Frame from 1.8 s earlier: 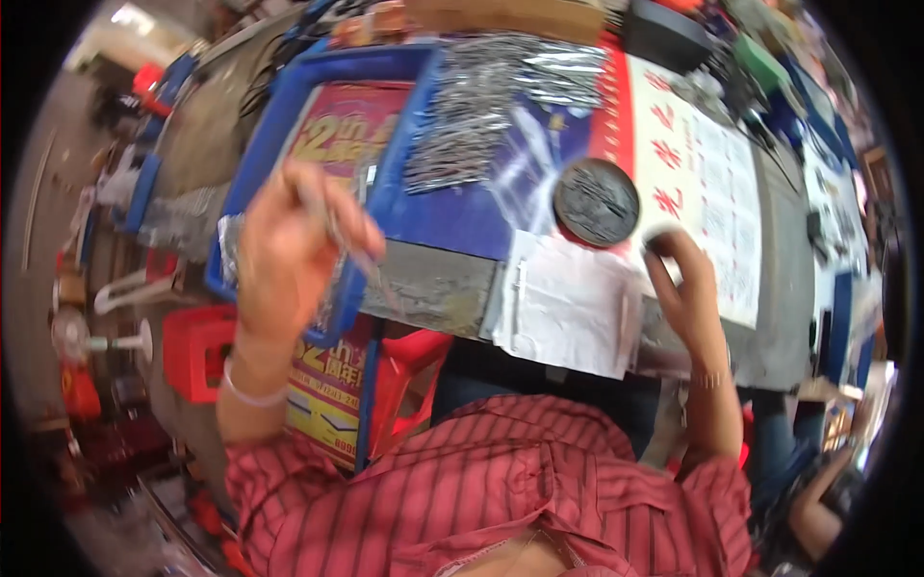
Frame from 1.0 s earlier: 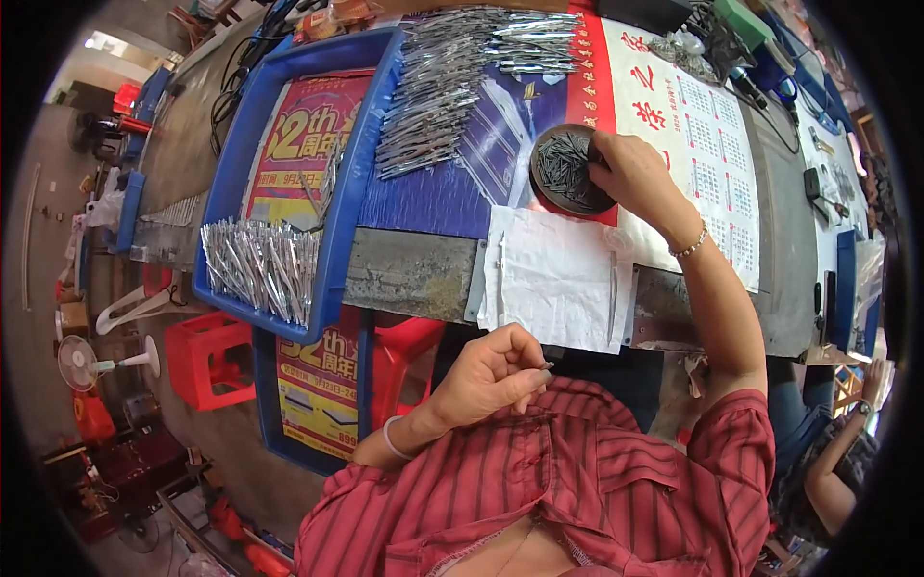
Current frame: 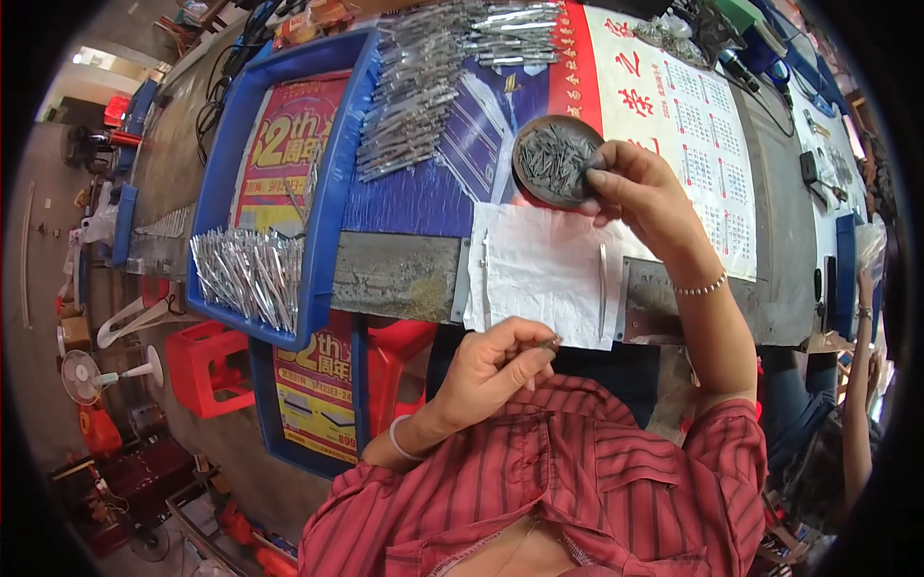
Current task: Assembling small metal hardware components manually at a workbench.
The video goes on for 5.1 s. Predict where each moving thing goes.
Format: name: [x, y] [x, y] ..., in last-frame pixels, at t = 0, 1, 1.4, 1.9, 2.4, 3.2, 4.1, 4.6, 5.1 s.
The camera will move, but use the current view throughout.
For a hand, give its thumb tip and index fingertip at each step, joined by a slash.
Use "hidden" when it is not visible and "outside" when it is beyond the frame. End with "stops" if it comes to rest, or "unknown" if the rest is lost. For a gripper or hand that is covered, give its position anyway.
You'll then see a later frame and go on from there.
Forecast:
slim silver metal rod: [552, 343] [565, 343] [569, 347] [568, 348] [575, 357] [577, 352] [573, 337] [590, 304] [530, 46]
small dark gray pin: [592, 167] [587, 332] [589, 341] [588, 342] [585, 356] [592, 349] hidden hidden hidden
left hand: [542, 355]/[551, 342] [562, 352]/[562, 336] [564, 354]/[564, 338] [560, 355]/[561, 343] [564, 368]/[562, 352] [565, 366]/[563, 351] [557, 352]/[558, 337] [568, 316]/[576, 294] [525, 45]/[524, 38]
right hand: [595, 173]/[590, 170] [601, 332]/[592, 319] [602, 343]/[599, 322] [604, 343]/[602, 323] [595, 359]/[599, 344] [597, 342]/[603, 347] [585, 327]/[591, 330] [636, 295]/[628, 291] [649, 301]/[654, 298]

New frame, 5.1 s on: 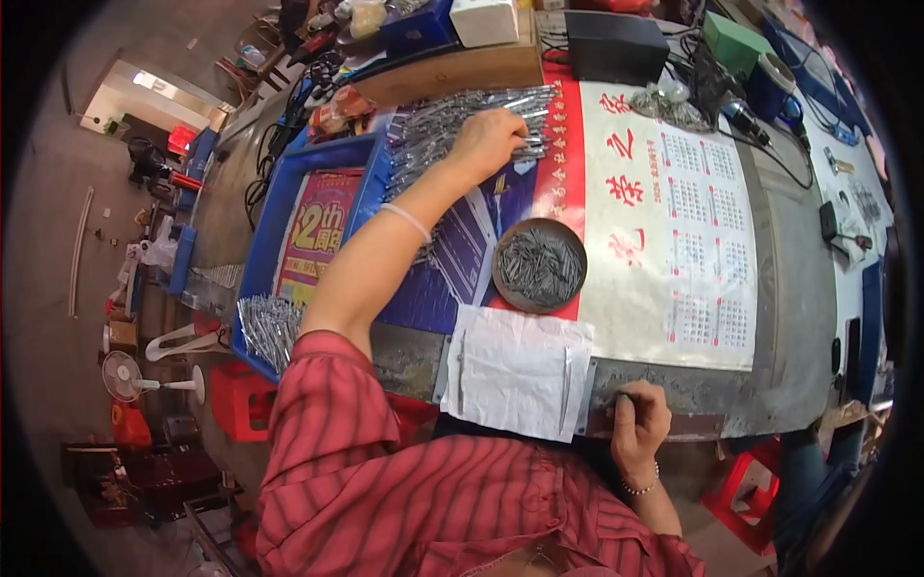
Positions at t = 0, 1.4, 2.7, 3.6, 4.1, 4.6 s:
slim silver metal rod: hidden [262, 238] [507, 423] [522, 441] [527, 444] [531, 441]
small dark gray pin: hidden hidden [538, 396] [538, 442] [542, 446] [546, 440]
left hand: [521, 143]/[520, 134] [263, 233]/[266, 233] [492, 432]/[507, 420] [513, 450]/[517, 437] stops
right hand: [619, 398]/[624, 395] [603, 339]/[606, 327] [547, 383]/[542, 380] [550, 445]/[550, 427] [553, 452]/[554, 437] [552, 441]/[557, 438]

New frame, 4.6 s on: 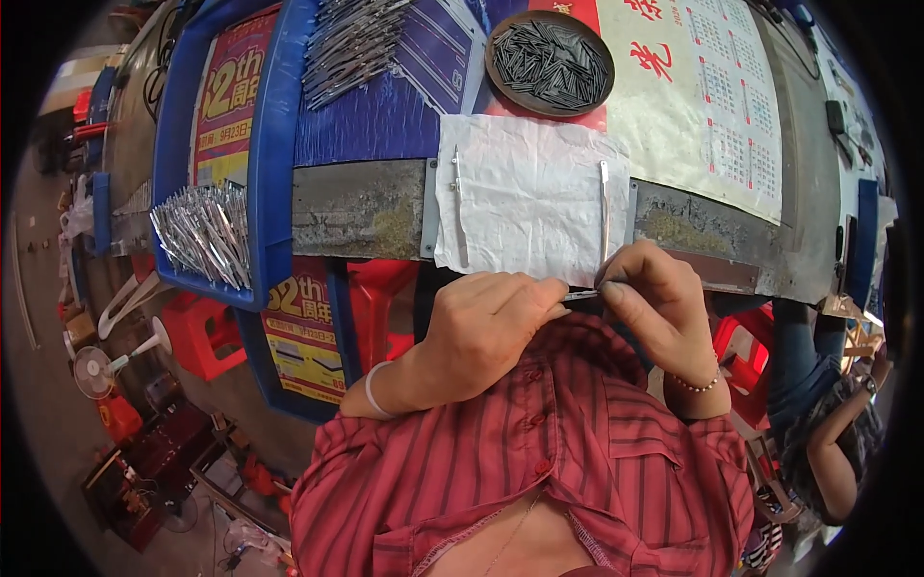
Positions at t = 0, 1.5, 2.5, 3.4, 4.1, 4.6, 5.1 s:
slim silver metal rod: [576, 296] outside hidden hidden hidden hidden hidden
slim silver metal rod: hidden hidden hidden [411, 277] [490, 254] [507, 259] [545, 282]
small dark gray pin: hidden hidden hidden hidden [575, 57] [578, 186] [579, 278]
left hand: [553, 314]/[555, 293] outside [273, 110]/[270, 121] [433, 309]/[435, 292] [487, 293]/[501, 237] [499, 282]/[514, 252] [531, 295]/[540, 275]
right hand: [606, 293]/[609, 288] [639, 245]/[644, 240] [660, 219]/[660, 220] [579, 69]/[579, 56] [590, 58]/[597, 54] [592, 194]/[576, 156] [593, 287]/[585, 278]

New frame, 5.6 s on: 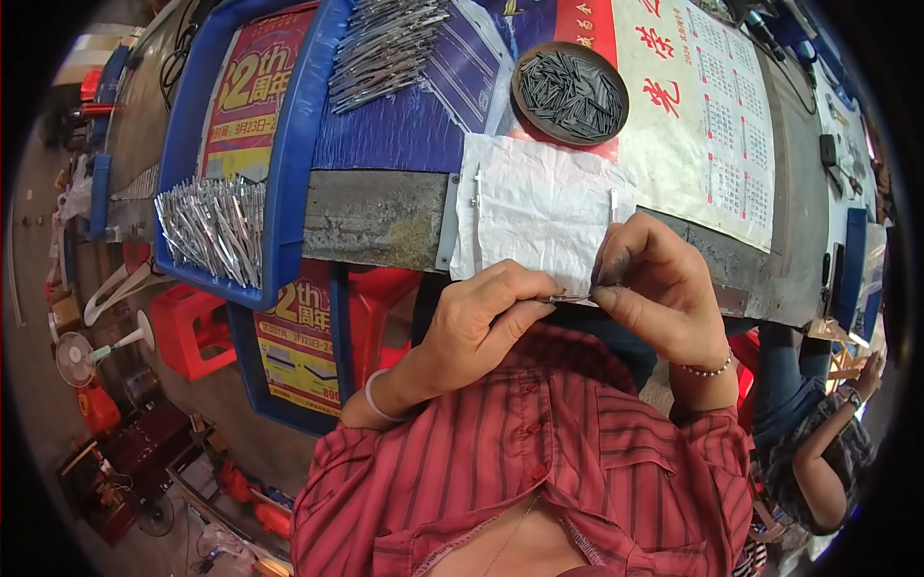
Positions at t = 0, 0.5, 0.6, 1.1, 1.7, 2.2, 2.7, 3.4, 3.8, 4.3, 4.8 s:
slim silver metal rod: [560, 299] [564, 306] [565, 305] [570, 301] [568, 293] [585, 274] outside hidden hidden hidden hidden
slim silver metal rod: hidden hidden hidden hidden hidden hidden hidden hidden hidden [239, 68] [403, 301]
left hand: [542, 307]/[553, 290] [528, 320]/[546, 300] [528, 322]/[546, 297] [532, 315]/[550, 294] [526, 309]/[551, 283] [539, 285]/[558, 260] outside [267, 101]/[267, 102] [294, 113]/[285, 123] [237, 82]/[230, 85] [399, 316]/[398, 282]
right hand: [604, 300]/[604, 274] [592, 318]/[598, 297] [594, 312]/[600, 288] [594, 301]/[599, 296] [589, 291]/[596, 291] [612, 265]/[607, 259] [657, 264]/[662, 261] [673, 242]/[670, 242] [671, 237]/[670, 235] [676, 232]/[680, 231] [587, 98]/[586, 74]

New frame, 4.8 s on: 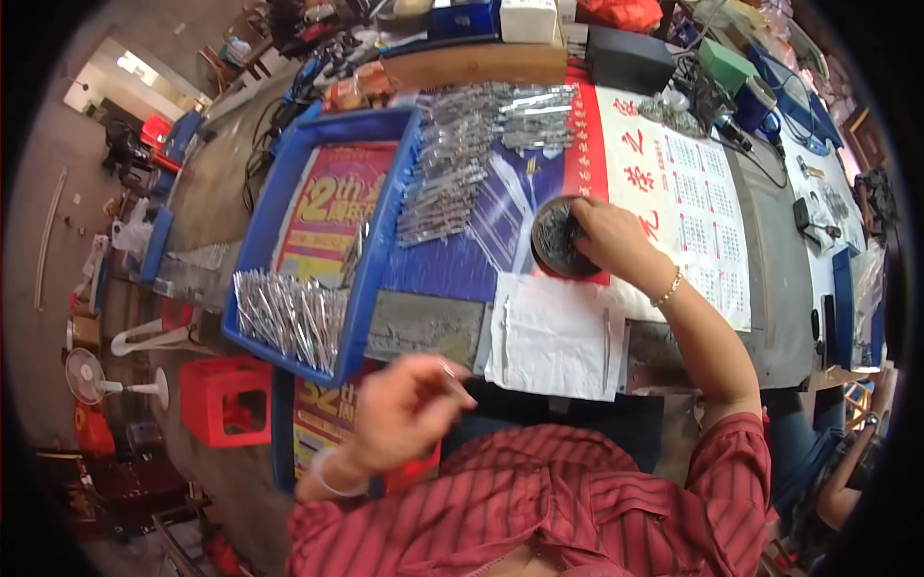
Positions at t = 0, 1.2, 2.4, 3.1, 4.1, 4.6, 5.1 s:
slim silver metal rod: [453, 384] [574, 394] [582, 405] [581, 401] [584, 401] [587, 400] [589, 394]
small dark gray pin: hidden [611, 355] [603, 400] hidden [602, 398] hidden hidden
left hand: [449, 396]/[451, 370] [569, 404]/[573, 391] [570, 413]/[574, 401] [570, 410]/[574, 398] [566, 414]/[572, 394] [561, 416]/[572, 392] [569, 407]/[577, 388]
right hand: [586, 237]/[585, 218] [617, 351]/[615, 350] [608, 402]/[610, 379] unknown

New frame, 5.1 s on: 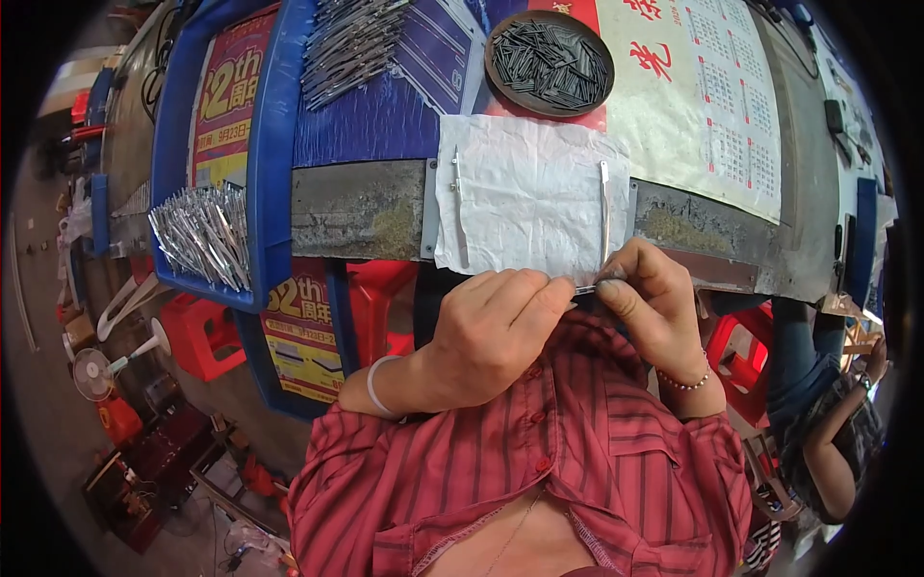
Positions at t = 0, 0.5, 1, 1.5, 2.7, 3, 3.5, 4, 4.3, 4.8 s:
slim silver metal rod: [583, 290] [589, 294] [548, 225] outside hidden hidden hidden hidden hidden hidden
left hand: [556, 306]/[566, 284] [564, 311]/[573, 288] [515, 236]/[527, 211] outside [254, 125]/[254, 122] [265, 118]/[262, 120] [255, 130]/[259, 116] [258, 127]/[258, 107] [264, 132]/[261, 121] [264, 130]/[259, 134]
right hand: [600, 285]/[615, 289] [608, 284]/[618, 294] [638, 241]/[629, 237] [646, 251]/[654, 248] [655, 225]/[656, 226] [644, 229]/[649, 231] [635, 231]/[644, 232] [630, 232]/[638, 232] [636, 230]/[645, 232] [644, 225]/[647, 225]

